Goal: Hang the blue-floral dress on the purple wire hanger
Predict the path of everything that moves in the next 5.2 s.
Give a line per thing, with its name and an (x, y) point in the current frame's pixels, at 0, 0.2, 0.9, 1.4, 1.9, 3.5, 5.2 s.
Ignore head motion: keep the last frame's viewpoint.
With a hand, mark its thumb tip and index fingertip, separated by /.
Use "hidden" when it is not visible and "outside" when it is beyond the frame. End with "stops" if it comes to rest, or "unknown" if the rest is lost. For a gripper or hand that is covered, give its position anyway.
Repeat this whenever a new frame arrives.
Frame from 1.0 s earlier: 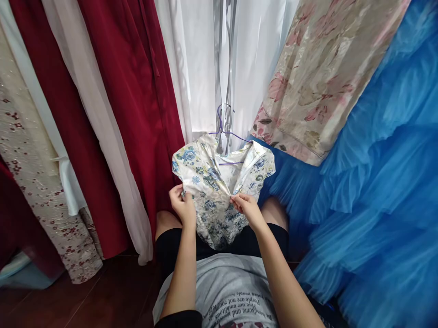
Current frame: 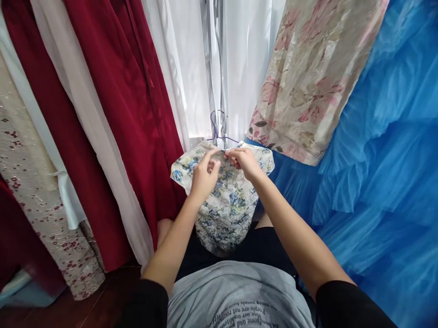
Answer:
white dress with blue flowers: (223, 193) (222, 196) (230, 201) (232, 223) (251, 221) (218, 194) (220, 191)
left hand: (224, 176)/(225, 169) (223, 151)/(226, 151) (199, 194)/(198, 196) (228, 184)/(229, 184) (238, 222)/(236, 227) (180, 141)/(180, 137) (192, 178)/(195, 174)
right hand: (226, 153)/(225, 158) (226, 155)/(226, 160) (241, 183)/(244, 192) (227, 195)/(225, 203) (265, 186)/(261, 185) (241, 149)/(240, 151) (250, 161)/(257, 143)

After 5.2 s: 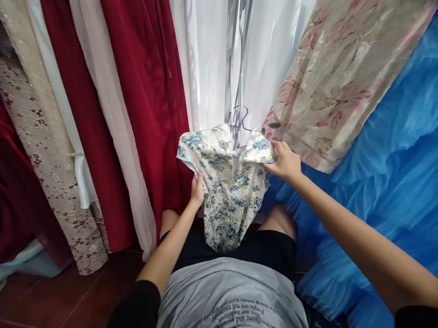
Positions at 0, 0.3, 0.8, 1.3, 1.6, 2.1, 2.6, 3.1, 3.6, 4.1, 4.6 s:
white dress with blue flowers: (227, 187) (229, 190) (236, 195) (233, 190) (234, 191) (235, 190) (233, 186) (233, 187) (239, 181) (233, 192) (244, 192)
purple wire hanger: (240, 132) (238, 134) (243, 139) (249, 136) stops
left hand: (201, 171)/(203, 168) (215, 203)/(213, 200) (228, 226)/(226, 218) (227, 225)/(224, 218) (228, 226)/(225, 219) (229, 227)/(227, 222) (243, 216)/(233, 199) (241, 219)/(243, 224) (239, 194)/(238, 190) (225, 133)/(226, 137) (204, 183)/(201, 187)
right hand: (262, 161)/(270, 143) (265, 162)/(270, 141) (277, 166)/(286, 149) (236, 196)/(241, 205) (237, 201)/(246, 206) (241, 199)/(242, 203) (242, 214)/(245, 220) (249, 179)/(247, 184) (251, 151)/(248, 155) (240, 169)/(241, 175) (246, 184)/(245, 188)

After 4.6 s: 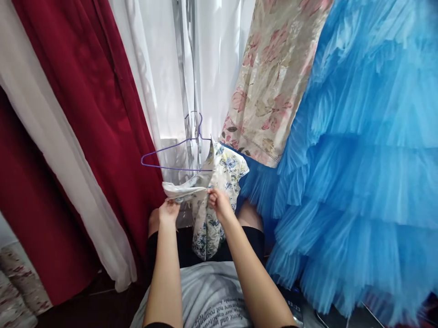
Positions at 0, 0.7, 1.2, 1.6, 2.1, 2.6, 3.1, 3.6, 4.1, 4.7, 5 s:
white dress with blue flowers: (212, 196) (218, 205) (207, 232) (240, 240) (194, 199) (188, 203) (185, 203) (201, 202) (203, 202) (200, 202) (197, 203)
purple wire hanger: (194, 150) (194, 150) (194, 150) (194, 150) (194, 150) (194, 150) (199, 154) (199, 147) (203, 146) (199, 146) (199, 146)
left hand: (170, 194)/(167, 198) (201, 183)/(207, 187) (210, 190)/(210, 189) (211, 254)/(201, 262) (161, 183)/(162, 179) unknown
right hand: (212, 189)/(211, 193) (241, 187)/(236, 186) (216, 198)/(198, 203) (267, 228)/(260, 229) (215, 168)/(214, 164) (210, 173)/(215, 174) (206, 188)/(209, 173) (232, 170)/(240, 161) unknown

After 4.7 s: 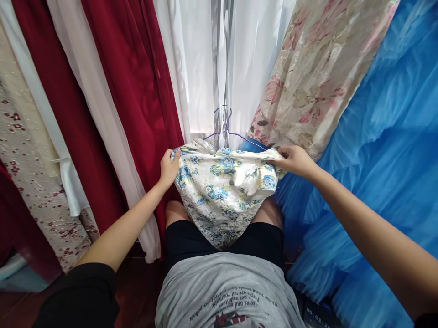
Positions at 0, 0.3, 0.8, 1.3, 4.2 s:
white dress with blue flowers: (224, 193) (222, 194) (233, 187) (223, 191) (220, 192)
left hand: (179, 151)/(178, 158) (175, 163)/(173, 174) (193, 163)/(190, 160) (189, 176)/(182, 169) unknown
right hand: (267, 161)/(281, 163) (268, 162)/(277, 162) (275, 138)/(261, 146) unknown

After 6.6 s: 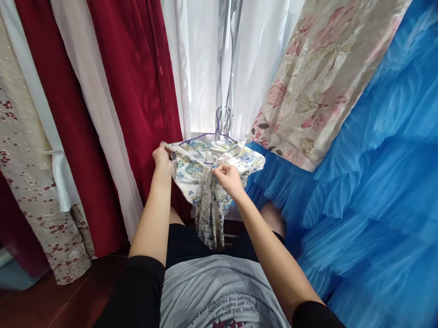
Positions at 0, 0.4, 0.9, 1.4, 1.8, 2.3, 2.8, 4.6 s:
white dress with blue flowers: (211, 185) (220, 199) (223, 218) (252, 213) (233, 191) (223, 188) (223, 188) (220, 181)
purple wire hanger: (216, 136) (216, 136) (216, 136) (216, 136) (216, 136) (216, 136) (216, 136) (242, 124)
right hand: (212, 171)/(217, 176) (235, 188)/(235, 194) (227, 194)/(218, 188) (274, 181)/(275, 182) (247, 146)/(251, 147) (245, 149)/(250, 148) (253, 150)/(252, 154) (274, 162)/(283, 156)

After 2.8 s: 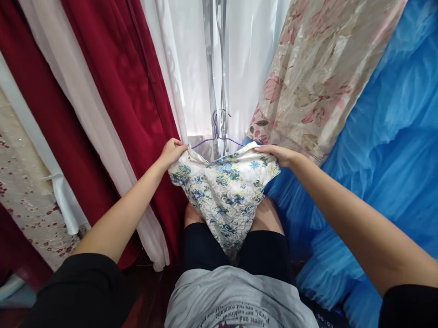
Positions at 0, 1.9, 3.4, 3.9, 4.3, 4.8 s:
white dress with blue flowers: (226, 193) (222, 186) (229, 192) (231, 189) (225, 181) (225, 182)
purple wire hanger: (217, 144) (242, 131) (225, 126) stops
right hand: (254, 151)/(253, 155) (277, 162)/(286, 155) (231, 209)/(232, 222) (232, 189)/(234, 201) (234, 148)/(232, 154) (229, 165)/(233, 172)

